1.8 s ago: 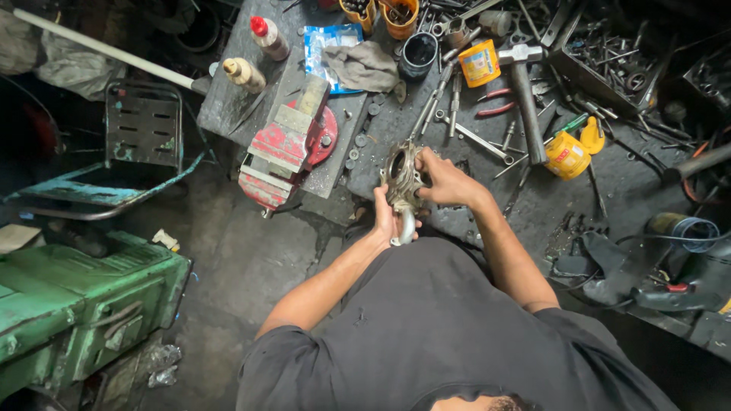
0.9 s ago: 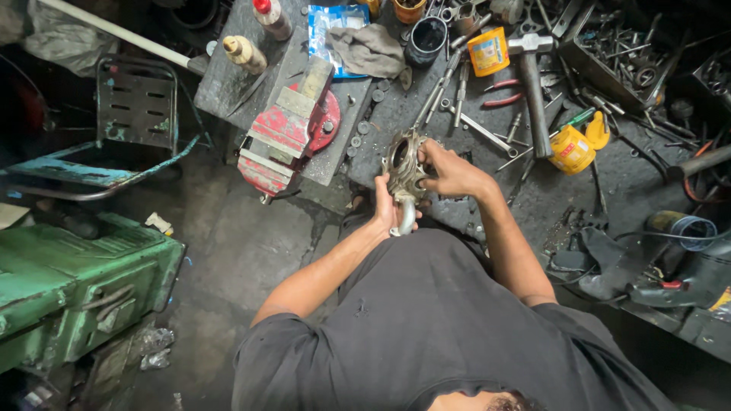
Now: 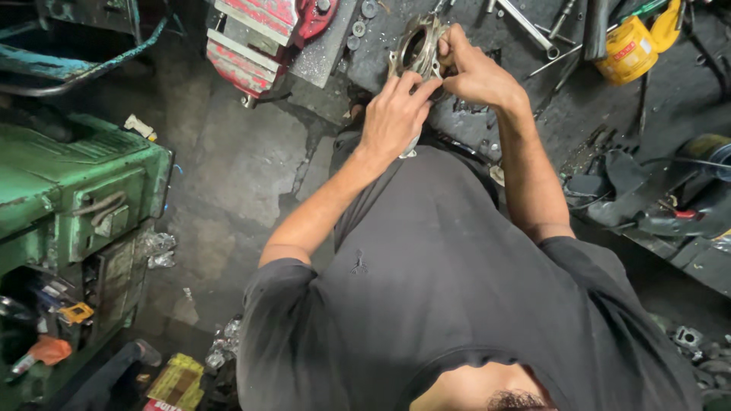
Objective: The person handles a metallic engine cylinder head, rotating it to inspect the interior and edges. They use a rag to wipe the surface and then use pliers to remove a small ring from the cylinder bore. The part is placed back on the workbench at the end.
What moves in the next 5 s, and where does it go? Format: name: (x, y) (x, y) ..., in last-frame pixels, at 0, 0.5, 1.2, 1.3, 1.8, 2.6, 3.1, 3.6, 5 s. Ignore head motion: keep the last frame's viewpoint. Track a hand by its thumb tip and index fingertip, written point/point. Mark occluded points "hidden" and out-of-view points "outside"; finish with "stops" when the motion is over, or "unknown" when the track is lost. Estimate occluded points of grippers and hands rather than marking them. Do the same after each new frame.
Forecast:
metal engine cylinder head: (419, 55) (420, 56) (416, 68) (415, 69) (410, 71) (442, 75) (422, 101) (430, 105) (436, 99)
thin metal engine valve: hidden hidden hidden hidden (413, 97) (488, 75) (442, 95) hidden hidden
left hand: (430, 104)/(438, 80) (423, 101)/(428, 86) (404, 116)/(405, 101) (399, 120)/(400, 104) (391, 106)/(369, 89) (394, 110)/(391, 75) (396, 140)/(400, 89) (404, 131)/(405, 94) (412, 132)/(398, 118)
right hand: (445, 80)/(446, 51) (452, 79)/(448, 53) (407, 121)/(414, 103) (399, 126)/(408, 108) (422, 105)/(433, 100) (499, 75)/(507, 55) (443, 91)/(458, 92) (446, 94)/(461, 96) (449, 105)/(454, 92)

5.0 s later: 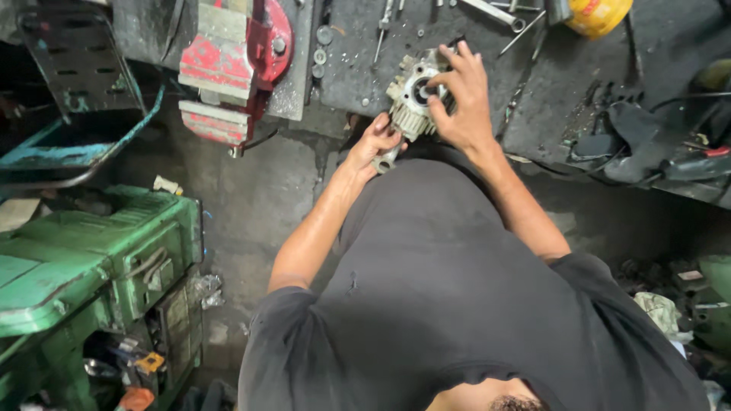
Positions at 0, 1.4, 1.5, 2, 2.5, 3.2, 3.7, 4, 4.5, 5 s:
metal engine cylinder head: (418, 97) (422, 97) (422, 97) (422, 96) (420, 97) (431, 98) (421, 116) (421, 113) (415, 97) (413, 97)
thin metal engine valve: hidden hidden hidden hidden hidden hidden (470, 90) (465, 85) (432, 84) (423, 82)
left hand: (403, 134)/(387, 123) (408, 136)/(400, 121) (408, 135)/(400, 121) (407, 135)/(399, 121) (405, 135)/(398, 121) (402, 142)/(386, 115) (410, 160)/(376, 94) (414, 156)/(376, 93) (410, 139)/(383, 101) (404, 142)/(392, 116)

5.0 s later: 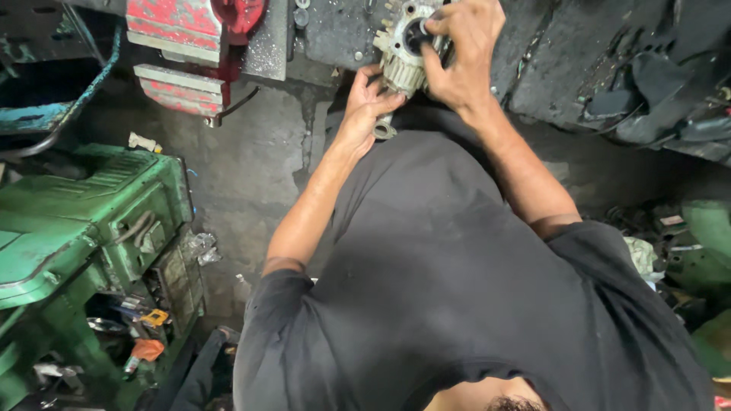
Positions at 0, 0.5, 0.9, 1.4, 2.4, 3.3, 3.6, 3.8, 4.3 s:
left hand: (401, 98)/(386, 66) (399, 95)/(383, 78) (400, 94)/(386, 75) (401, 93)/(386, 80) (401, 93)/(386, 78) (401, 94)/(386, 75) (401, 94)/(386, 76) (401, 94)/(386, 76) (400, 88)/(378, 85)
right hand: (425, 44)/(436, 29) (426, 59)/(427, 37) (427, 56)/(430, 36) (428, 56)/(430, 28) (426, 54)/(428, 34) stops

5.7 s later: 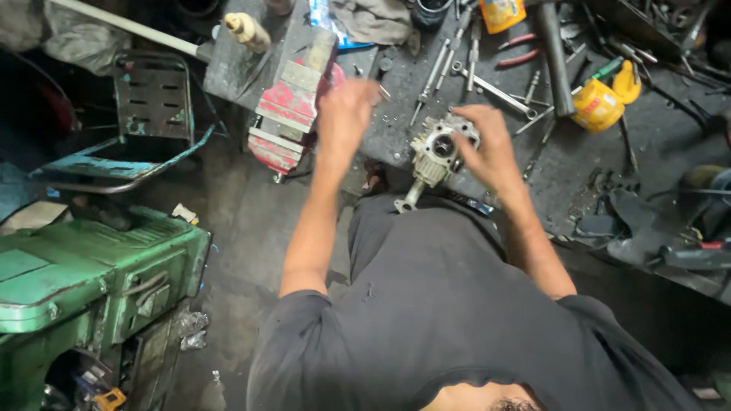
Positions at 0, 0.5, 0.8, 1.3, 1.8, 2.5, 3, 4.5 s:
metal engine cylinder head: (440, 152) (438, 150) (440, 155) (442, 152) (444, 149) (436, 148) (417, 133) (435, 144)
red-handled pliers: (525, 47) hidden hidden hidden hidden (591, 106) (497, 162) (455, 174)
left hand: (366, 97)/(373, 90) (342, 49)/(335, 37) (438, 138)/(437, 119) (434, 149)/(441, 131) (451, 181)/(440, 128) (435, 182)/(442, 133) (399, 166)/(422, 95) (422, 185)/(416, 107)
right hand: (455, 136)/(458, 113) (468, 156)/(472, 134) (463, 146)/(459, 120) (453, 146)/(455, 122) (500, 42)/(513, 50) (583, 141)/(606, 106) (486, 191)/(487, 196) (448, 212)/(453, 184)

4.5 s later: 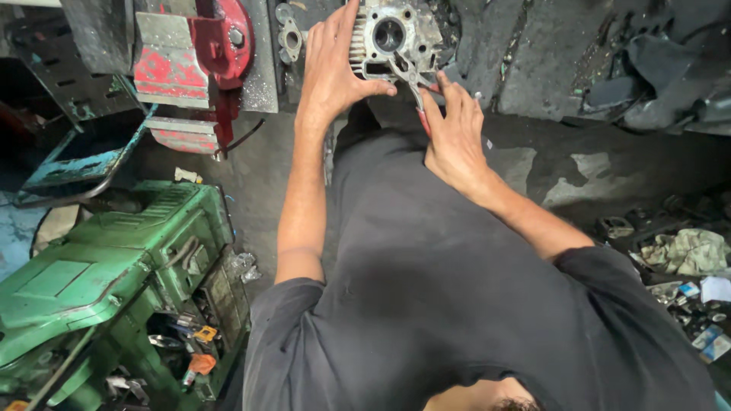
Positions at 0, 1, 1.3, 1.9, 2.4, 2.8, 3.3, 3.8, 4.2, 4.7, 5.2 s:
metal engine cylinder head: (391, 41) (397, 33) (399, 32) (403, 33) (406, 33) (408, 32) (410, 33) (409, 35) (409, 35) (405, 39) (399, 39)
red-handled pliers: (417, 85) (425, 59) (427, 57) (434, 62) (429, 78) (425, 78) (426, 71) (425, 73) stops
left hand: (391, 98)/outside (400, 90)/outside (401, 90)/outside (414, 46)/outside (415, 43)/outside (415, 39)/outside (412, 59)/(370, 0) (406, 82)/(370, 5) (404, 79)/(370, 7) (343, 75)/(348, 67) (306, 36)/(315, 18)
right hand: (428, 122)/(425, 88) (443, 105)/(438, 76) (450, 103)/(442, 71) (451, 119)/(442, 73) (443, 108)/(433, 112) (449, 119)/(432, 110) (448, 110)/(420, 95) (441, 115)/(411, 109) (440, 124)/(429, 112) (444, 125)/(431, 115) (444, 118)/(443, 117)

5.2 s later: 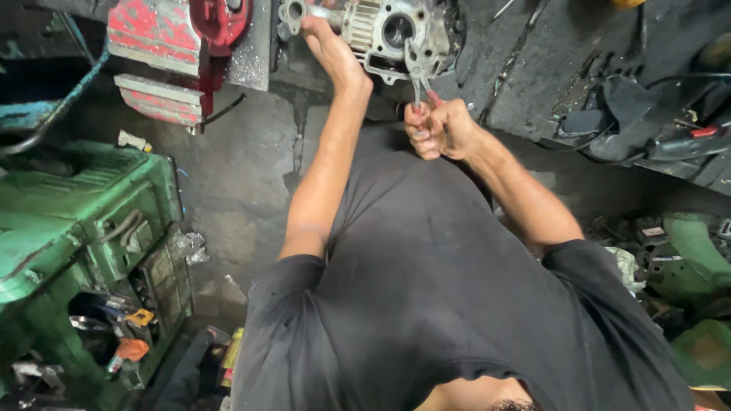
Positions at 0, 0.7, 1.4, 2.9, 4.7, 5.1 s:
metal engine cylinder head: (395, 34) (409, 24) (401, 31) outside (420, 9) (419, 15)
red-handled pliers: (419, 80) (446, 75) (418, 73) (442, 35) hidden outside
left hand: (300, 13)/outside (324, 34)/(311, 18) (394, 77)/outside (428, 60)/outside (419, 52)/(406, 38) (425, 45)/(411, 41)
right hand: (432, 122)/(430, 121) (474, 111)/(433, 98) (413, 121)/(398, 109) (450, 93)/(427, 73) unknown

